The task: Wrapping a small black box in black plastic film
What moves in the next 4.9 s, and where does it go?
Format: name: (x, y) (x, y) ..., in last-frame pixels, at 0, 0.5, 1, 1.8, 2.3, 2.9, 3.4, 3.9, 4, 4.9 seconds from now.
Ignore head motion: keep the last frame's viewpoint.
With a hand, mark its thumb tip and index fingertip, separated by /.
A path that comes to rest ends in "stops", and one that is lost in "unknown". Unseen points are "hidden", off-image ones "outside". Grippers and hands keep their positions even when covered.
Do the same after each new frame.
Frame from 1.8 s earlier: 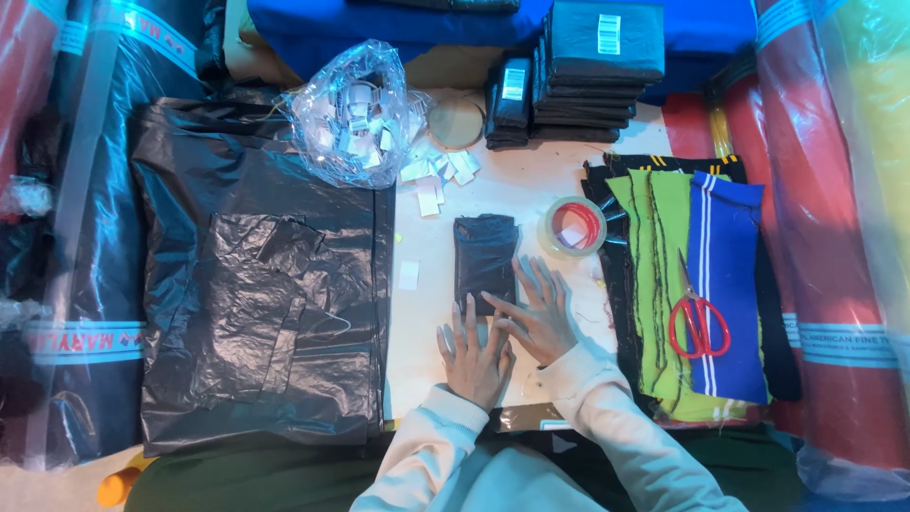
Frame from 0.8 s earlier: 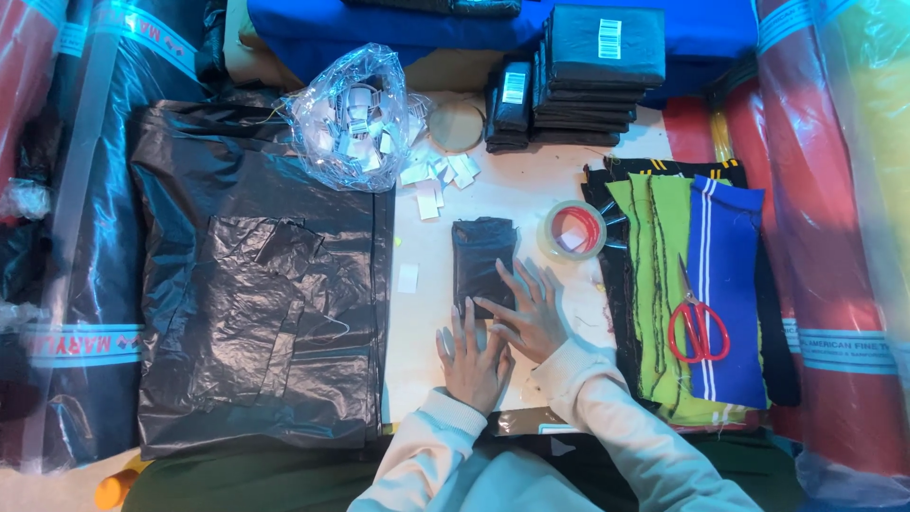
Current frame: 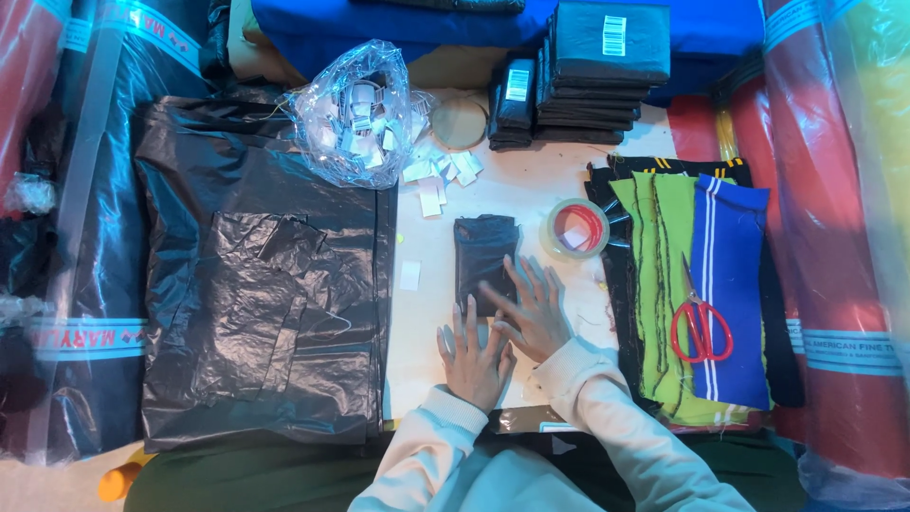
small box wrapped in black plastic: (485, 266) (486, 268) (491, 301) (487, 313) stops
left hand: (508, 346)/(503, 312) (482, 311)/(455, 281) (478, 276)/(475, 278) (485, 284)/(481, 285) (461, 262)/(444, 248) (457, 270)/(447, 272) (459, 270)/(448, 270) (459, 274)/(454, 268) (458, 274)/(452, 267) (462, 287)/(460, 281)
right hand: (490, 326)/(480, 287) (502, 307)/(501, 271) (514, 275)/(514, 271) (497, 281)/(505, 294) (504, 270)/(514, 261) (469, 267)/(464, 260) (463, 264)/(468, 255) (471, 247)/(469, 248) (470, 247)/(470, 246) (477, 267)/(478, 248)

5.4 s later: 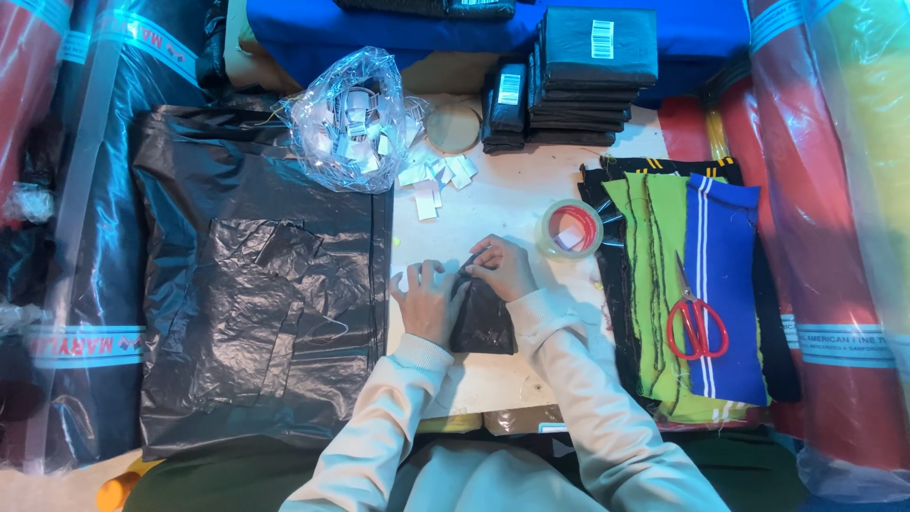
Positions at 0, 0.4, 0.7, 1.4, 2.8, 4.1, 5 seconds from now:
left hand: (448, 291)/(452, 285) (455, 289)/(450, 284) (459, 288)/(451, 282) (466, 284)/(462, 286) (491, 273)/(476, 271) (478, 273)/(464, 272) (465, 274)/(469, 271)
right hand: (469, 271)/(472, 253) (471, 272)/(466, 265) (472, 274)/(469, 267) (477, 270)/(475, 263) (502, 278)/(506, 277) (493, 285)/(494, 281) (493, 279)/(494, 277)

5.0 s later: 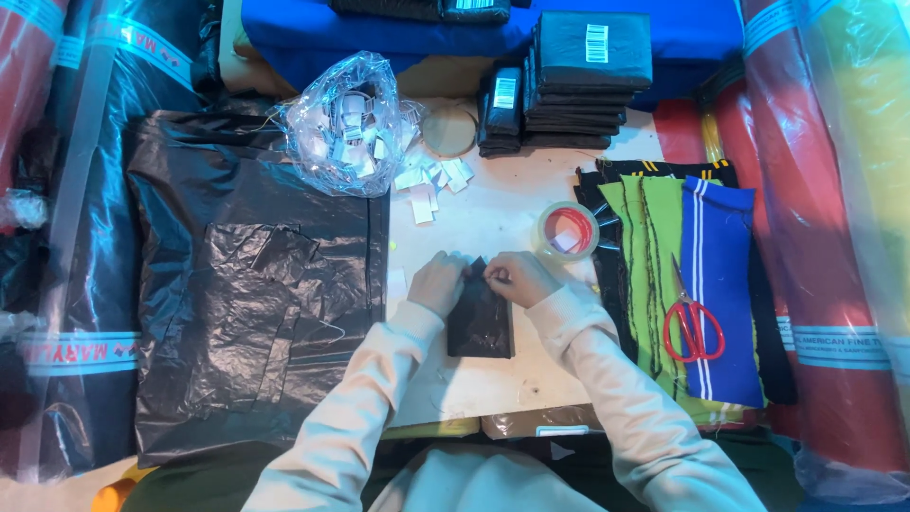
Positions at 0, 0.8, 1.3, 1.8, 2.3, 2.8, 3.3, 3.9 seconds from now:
left hand: (461, 279)/(464, 275) (462, 277)/(461, 270) (464, 278)/(463, 268) (462, 278)/(461, 275) (464, 278)/(462, 276) (454, 292)/(463, 279) (462, 274)/(460, 266) (513, 357)/(507, 331)
right hand: (489, 284)/(489, 282) (480, 273)/(482, 262) (480, 271)/(482, 272) (483, 278)/(488, 278) (484, 274)/(484, 270) (481, 297)/(472, 283) (484, 276)/(483, 266) (477, 277)/(474, 266)

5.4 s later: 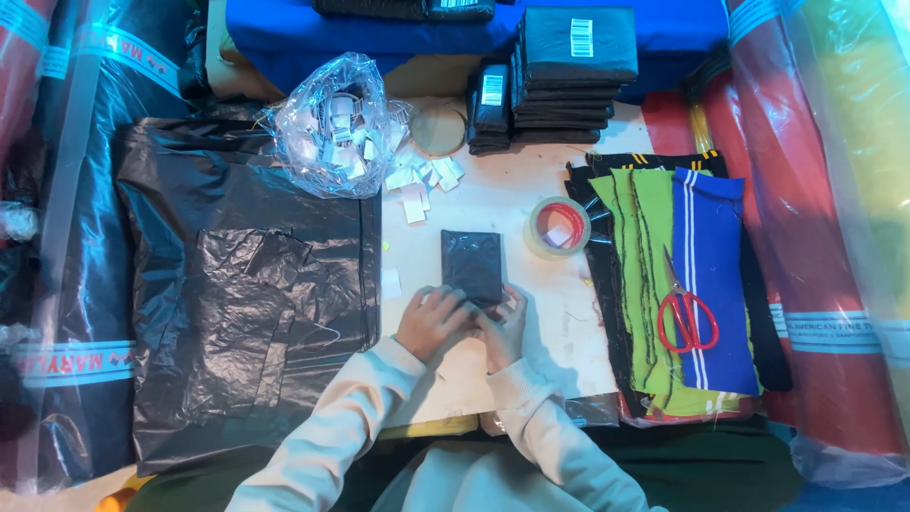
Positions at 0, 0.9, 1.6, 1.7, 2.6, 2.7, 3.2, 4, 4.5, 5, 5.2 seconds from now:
left hand: (469, 311)/(472, 309) (456, 313)/(446, 308) (468, 309)/(456, 308) (466, 305)/(460, 308) (458, 309)/(451, 308) (462, 312)/(454, 310) (473, 307)/(465, 300) (468, 289)/(457, 290) (449, 267)/(451, 272) (455, 296)/(439, 292) (454, 292)/(441, 294)
right hand: (473, 309)/(504, 289) (485, 317)/(480, 310) (479, 302)/(480, 297) (482, 301)/(484, 299) (483, 310)/(474, 306) (483, 309)/(474, 302) (479, 309)/(482, 302) (477, 291)/(482, 288) (482, 281)/(491, 281) stops

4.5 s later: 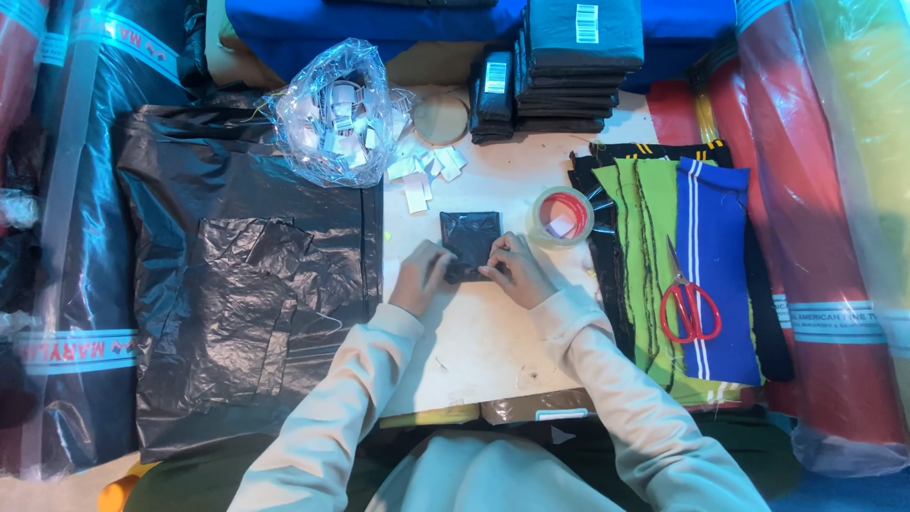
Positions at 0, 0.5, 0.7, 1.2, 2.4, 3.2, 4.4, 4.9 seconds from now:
left hand: (449, 254)/(451, 259) (455, 284)/(439, 280) (454, 280)/(441, 281) (459, 284)/(447, 291) (461, 284)/(448, 282) (464, 275)/(456, 273) (468, 280)/(461, 278) (464, 274)/(460, 270)

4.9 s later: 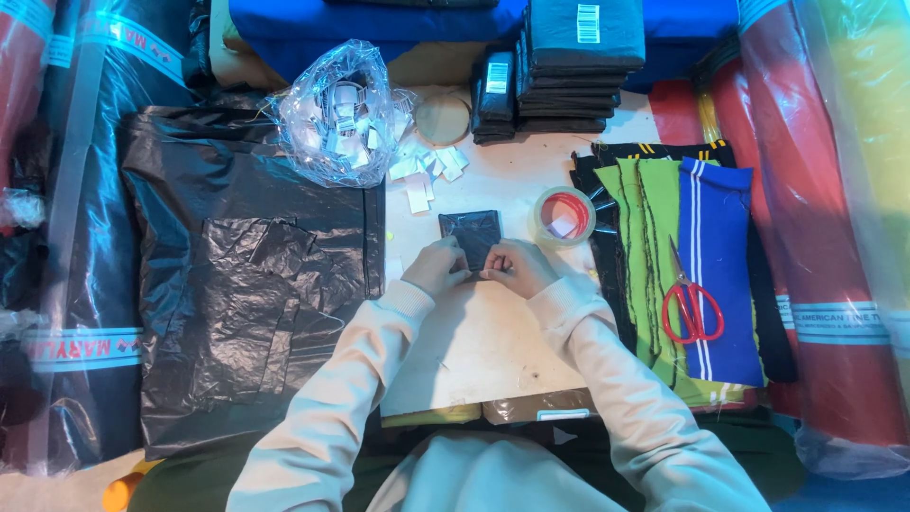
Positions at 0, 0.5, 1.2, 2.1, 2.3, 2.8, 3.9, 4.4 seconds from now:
small box wrapped in black plastic: (471, 245) (473, 246) (462, 261) (478, 279) (480, 279) (486, 297) (493, 304) (504, 302)
left hand: (466, 275)/(463, 271) (467, 269)/(479, 238) (475, 287)/(484, 262) (479, 292)/(498, 270) (491, 279)/(504, 260) (482, 269)/(493, 263) (483, 279)/(483, 273) (484, 306)/(479, 290)
right hand: (485, 277)/(489, 271) (473, 302)/(474, 277) (496, 282)/(487, 267) (504, 259)/(507, 255) (508, 259)/(510, 253) (500, 267)/(502, 252) (499, 271)/(499, 272) (504, 288)/(518, 263)

